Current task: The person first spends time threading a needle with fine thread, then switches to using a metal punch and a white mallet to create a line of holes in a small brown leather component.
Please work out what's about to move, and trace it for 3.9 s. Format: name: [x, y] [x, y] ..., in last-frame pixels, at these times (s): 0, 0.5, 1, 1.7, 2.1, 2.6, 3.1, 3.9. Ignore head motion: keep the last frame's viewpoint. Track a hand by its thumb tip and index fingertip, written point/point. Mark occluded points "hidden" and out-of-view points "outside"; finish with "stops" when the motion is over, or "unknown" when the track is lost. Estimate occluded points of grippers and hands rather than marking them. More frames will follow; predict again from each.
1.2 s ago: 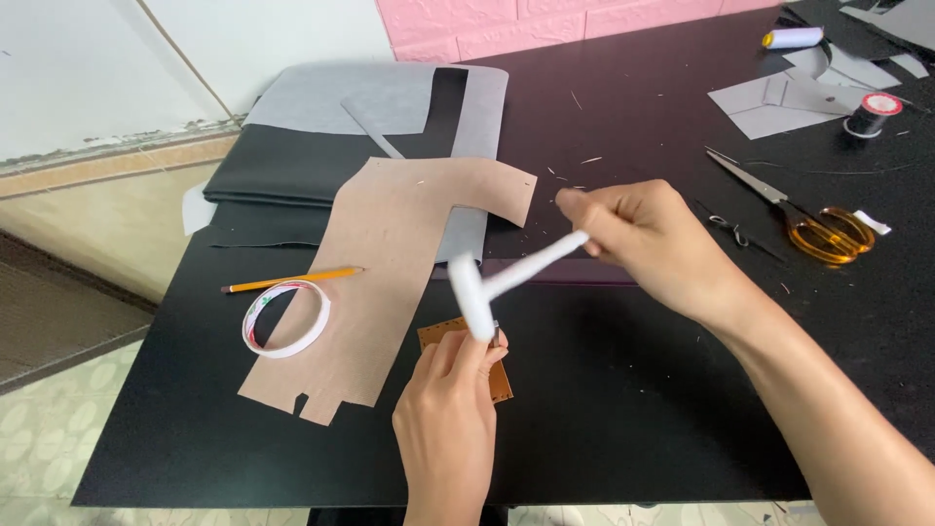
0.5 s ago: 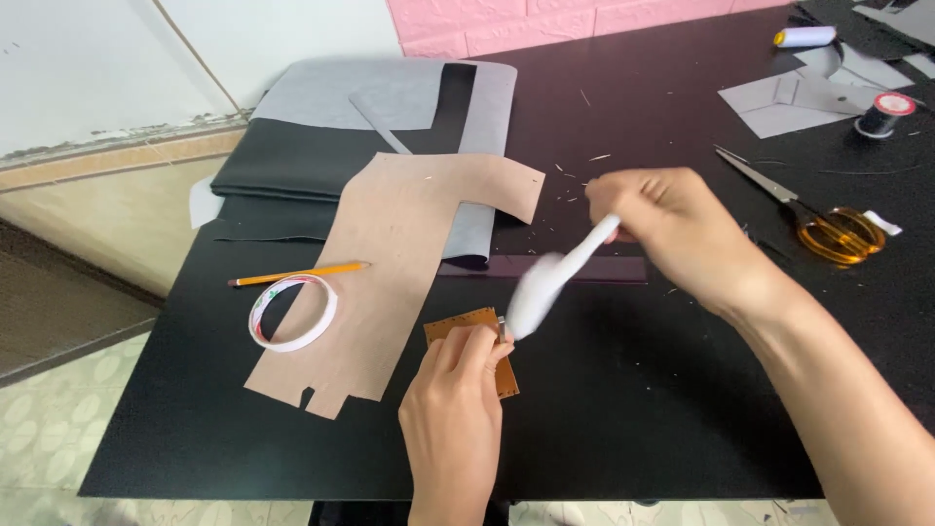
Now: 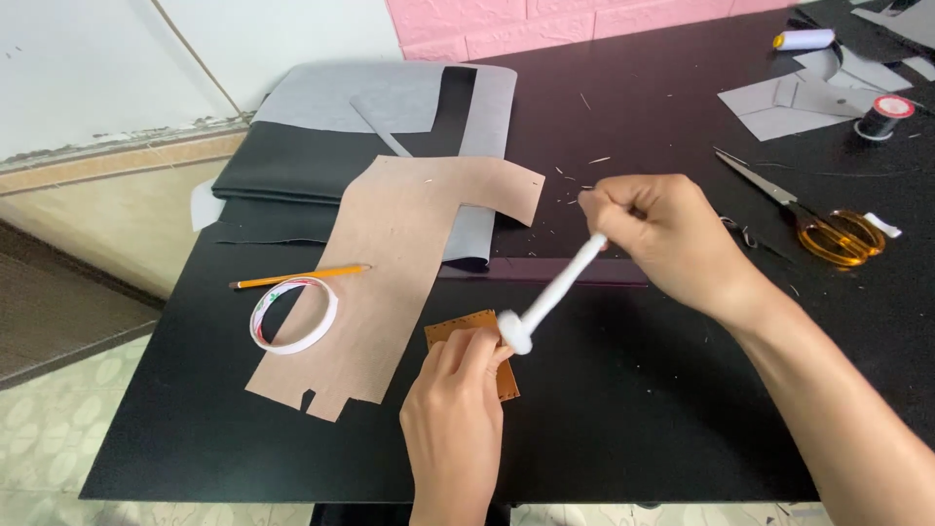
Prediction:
white mallet: [546, 300] [542, 294] [542, 277] [604, 195] [622, 113] [541, 155] [453, 243] [456, 248]
metal punch: [501, 333] [503, 335] [505, 337] [494, 339] [459, 340] [458, 341] [458, 349] [461, 363]
left hand: [504, 356]/[498, 343] [505, 361]/[494, 347] [509, 358]/[501, 339] [497, 350]/[496, 355] [478, 356]/[479, 339] [475, 355]/[477, 339] [473, 359]/[474, 346] [475, 371]/[482, 359]
right hand: [587, 199]/[631, 243] [580, 199]/[604, 247] [586, 184]/[615, 237] [626, 152]/[634, 206] [625, 144]/[620, 198] [542, 220]/[560, 271] [497, 282]/[527, 321] [499, 282]/[523, 325]

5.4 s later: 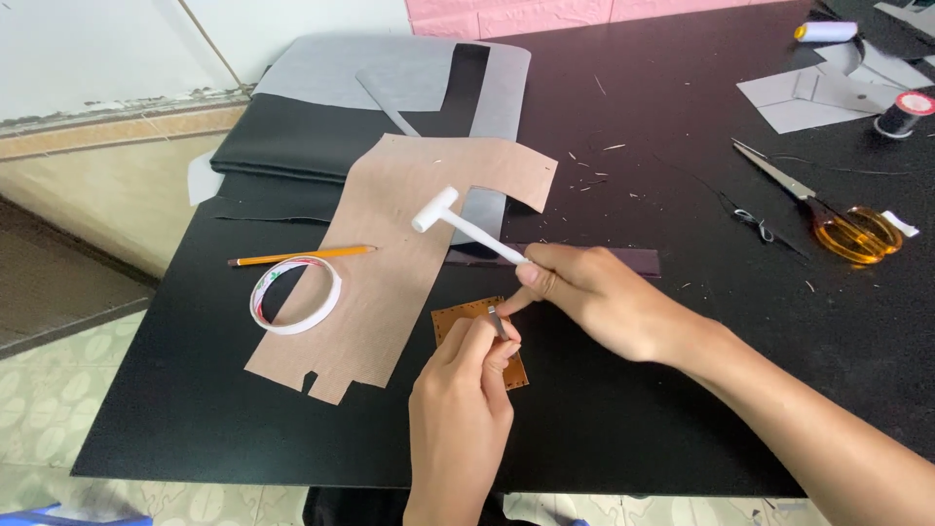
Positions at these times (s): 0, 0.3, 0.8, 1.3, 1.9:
white mallet: [469, 229] [481, 247] [661, 127] [581, 262] [571, 249]
metal punch: [498, 326] [507, 321] [511, 322] stops
left hand: [502, 342]/[505, 351] [507, 344]/[504, 357] [510, 348]/[511, 350] [517, 357]/[515, 353] [514, 355]/[510, 359]
right hand: [517, 266]/[541, 304] [564, 237]/[558, 272] [714, 251]/[713, 265] [690, 309]/[689, 290] [702, 313]/[703, 308]

